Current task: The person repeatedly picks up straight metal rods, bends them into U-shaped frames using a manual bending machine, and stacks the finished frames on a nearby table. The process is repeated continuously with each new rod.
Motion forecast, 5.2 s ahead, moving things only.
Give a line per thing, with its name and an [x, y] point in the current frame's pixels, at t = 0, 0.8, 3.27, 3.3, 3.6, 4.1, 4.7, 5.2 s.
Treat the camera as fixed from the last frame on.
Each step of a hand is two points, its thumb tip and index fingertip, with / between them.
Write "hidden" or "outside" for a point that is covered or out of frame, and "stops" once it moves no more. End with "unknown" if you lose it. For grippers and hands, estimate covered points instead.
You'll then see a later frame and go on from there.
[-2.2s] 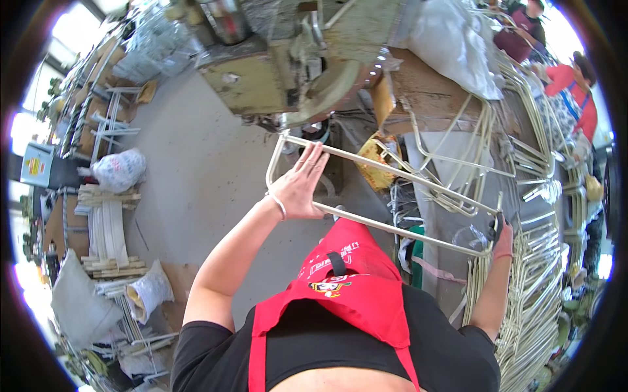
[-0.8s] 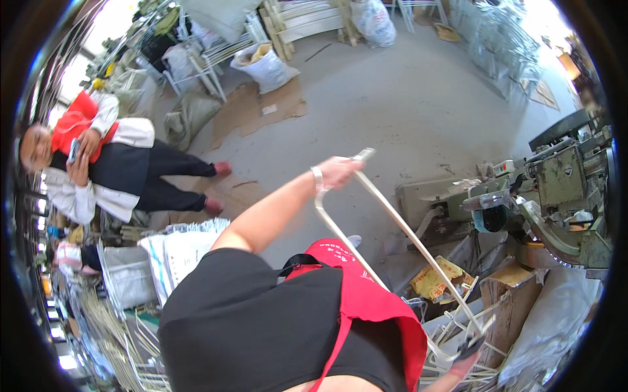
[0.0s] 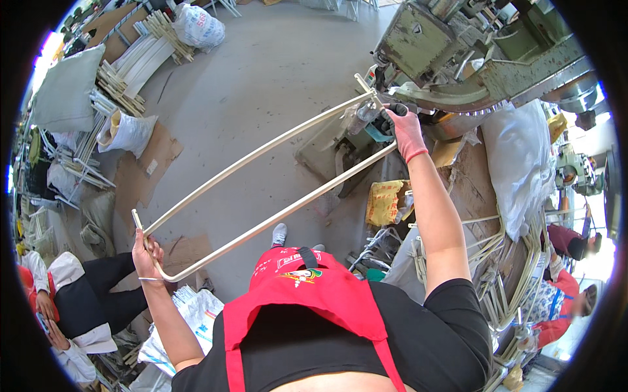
cream U-shaped frame with crossbar: [267, 181] [270, 164] [374, 283] [384, 296] outside outside hidden hidden
cream U-shaped metal tube: [460, 256] [460, 256] [460, 256] [460, 256] [460, 256] [460, 256] [460, 256] [440, 250]
left hand: [137, 229]/[145, 235] [127, 196]/[134, 202] [277, 126]/[280, 132] [295, 131]/[297, 137] [407, 234]/[399, 239] [413, 271]/[404, 273] [418, 269]/[412, 269] [433, 187]/[426, 189]
right hand: [385, 110]/[383, 106] [387, 113]/[385, 111] [411, 314]/[418, 312] [412, 335]/[418, 334] outside outside [336, 369]/[344, 373] [359, 389]/[363, 391]

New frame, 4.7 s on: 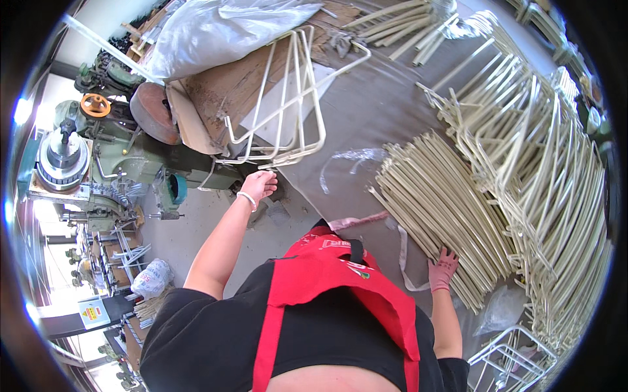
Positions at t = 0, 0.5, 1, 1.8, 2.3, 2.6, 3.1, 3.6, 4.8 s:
cream U-shaped metal tube: [299, 96] [317, 111] [299, 114] [290, 244] [238, 174] [246, 188] [253, 192] [229, 201] [229, 222]
straight cream metal rod: hidden [453, 196] [435, 143] [363, 111] [281, 94] [291, 100] [295, 104] [221, 151] [195, 193]
left hand: [271, 172]/[275, 176] [239, 131]/[243, 136] [214, 123]/[217, 132] [173, 276]/[177, 280] [145, 218]/[149, 217] [152, 214]/[156, 213] [156, 218]/[157, 215] [158, 219]/[164, 216] [156, 226]/[160, 221]
right hand: [430, 262]/[443, 251] [454, 251]/[463, 244] [437, 185]/[443, 189] [357, 95]/[350, 94] [267, 84]/[270, 78] [288, 110]/[291, 101] [311, 130]/[314, 129] [240, 161]/[237, 152] [207, 185]/[202, 176]

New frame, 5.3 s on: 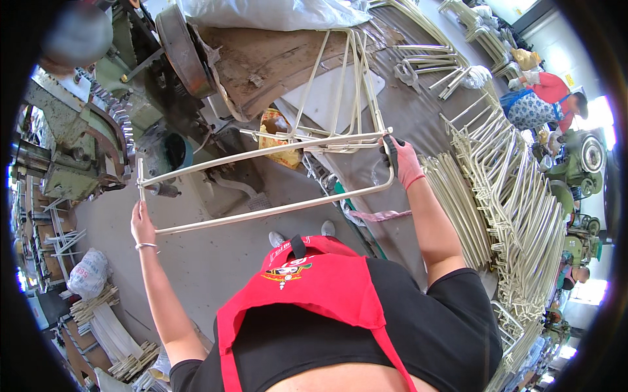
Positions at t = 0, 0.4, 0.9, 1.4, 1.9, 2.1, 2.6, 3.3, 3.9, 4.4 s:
cream U-shaped metal tube: [280, 209] [274, 207] [267, 206] [268, 208] [252, 217] [264, 224] [239, 292] [197, 293] stops
straight cream metal rod: [265, 152] [257, 149] [254, 147] [254, 147] [248, 153] [249, 163] [194, 298] [153, 288] stops
left hand: [141, 201]/[138, 199] [207, 229]/[182, 176] [200, 226]/[177, 174] [198, 228]/[177, 175] [144, 195]/[145, 196] [154, 227]/[165, 230] [231, 386]/[237, 383] [187, 380]/[192, 376] [176, 378]/[180, 372] [175, 377]/[178, 372]
right hand: [389, 134]/[381, 140] [406, 128]/[396, 132] [411, 127]/[405, 133] [411, 127]/[405, 132] [405, 122]/[399, 122] [389, 96]/[382, 98] [179, 194]/[174, 195] [151, 172]/[147, 172] [161, 166]/[157, 166] [160, 168]/[158, 166]

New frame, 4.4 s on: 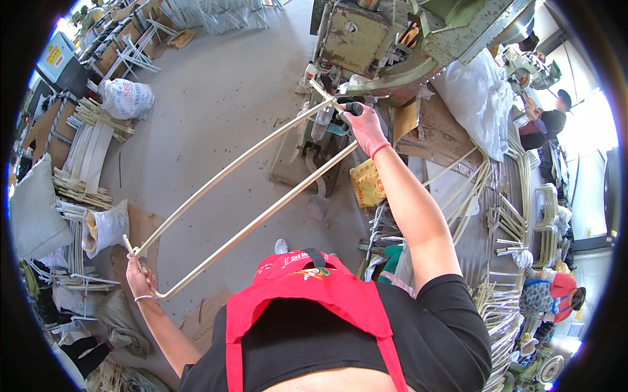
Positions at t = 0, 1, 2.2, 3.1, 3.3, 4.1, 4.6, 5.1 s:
cream U-shaped metal tube: [262, 217] [257, 223] [253, 212] [399, 307] [462, 357] hidden hidden hidden
straight cream metal rod: [228, 169] [217, 181] [215, 169] [429, 264] [496, 339] hidden hidden hidden
left hand: [130, 255]/[138, 254] [134, 250]/[143, 252] [117, 235]/[125, 237] [357, 170]/[354, 173] [426, 200]/[421, 199] [422, 246]/[414, 246] [419, 214]/[414, 215] [415, 184]/[408, 178]
right hand: [341, 112]/[338, 108] [296, 135]/[293, 124] [288, 133]/[287, 126] [454, 313]/[461, 311] [475, 370]/[475, 371] outside [400, 350]/[410, 350] [411, 350]/[418, 352]

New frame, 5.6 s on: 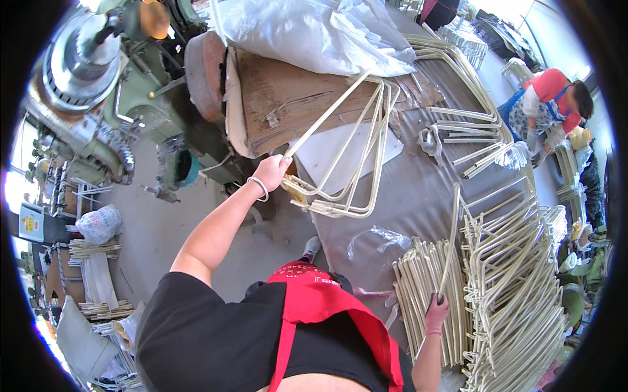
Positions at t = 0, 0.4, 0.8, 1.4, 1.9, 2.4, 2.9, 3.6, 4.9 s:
cream U-shaped metal tube: [322, 119] [320, 230] [266, 279] [191, 237] [225, 224] [225, 232] [229, 227] [198, 231] [219, 239]
straight cream metal rod: [450, 250] [485, 226] [429, 188] [337, 174] [398, 179] [387, 165] [382, 160] [230, 185] [235, 194]
left hand: [290, 158]/[282, 166] [251, 250]/[237, 246] [188, 303]/[171, 300] [127, 215]/[134, 214] [147, 185]/[153, 183] [146, 190]/[148, 185] [151, 190]/[153, 186] [152, 194]/[160, 205] [146, 195]/[151, 207]
right hand: [436, 295]/[438, 297] [483, 228]/[475, 221] [419, 198]/[414, 190] [330, 184]/[333, 168] [387, 203]/[392, 185] [384, 202]/[387, 186] [382, 195]/[384, 182] [262, 197]/[256, 184] [366, 202]/[365, 201]

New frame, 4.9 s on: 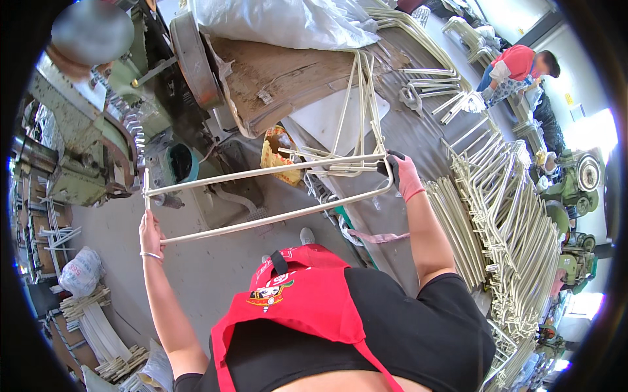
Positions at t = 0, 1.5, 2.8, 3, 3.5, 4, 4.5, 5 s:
cream U-shaped metal tube: [277, 219] [272, 220] [222, 315] [211, 307] [210, 313] [209, 311] [203, 317] [202, 312]
straight cream metal rod: [267, 171] [261, 164] [173, 312] [164, 306] [163, 305] [166, 311] [159, 315] [157, 310]
left hand: [146, 209]/[155, 221] [200, 238]/[182, 196] outside outside outside outside/[196, 391] outside outside/[181, 391]
right hand: [389, 150]/[386, 150] [409, 142]/[403, 152] [161, 207]/[158, 205] [150, 185]/[150, 184] [163, 195]/[157, 188] [172, 235]/[150, 226] stops

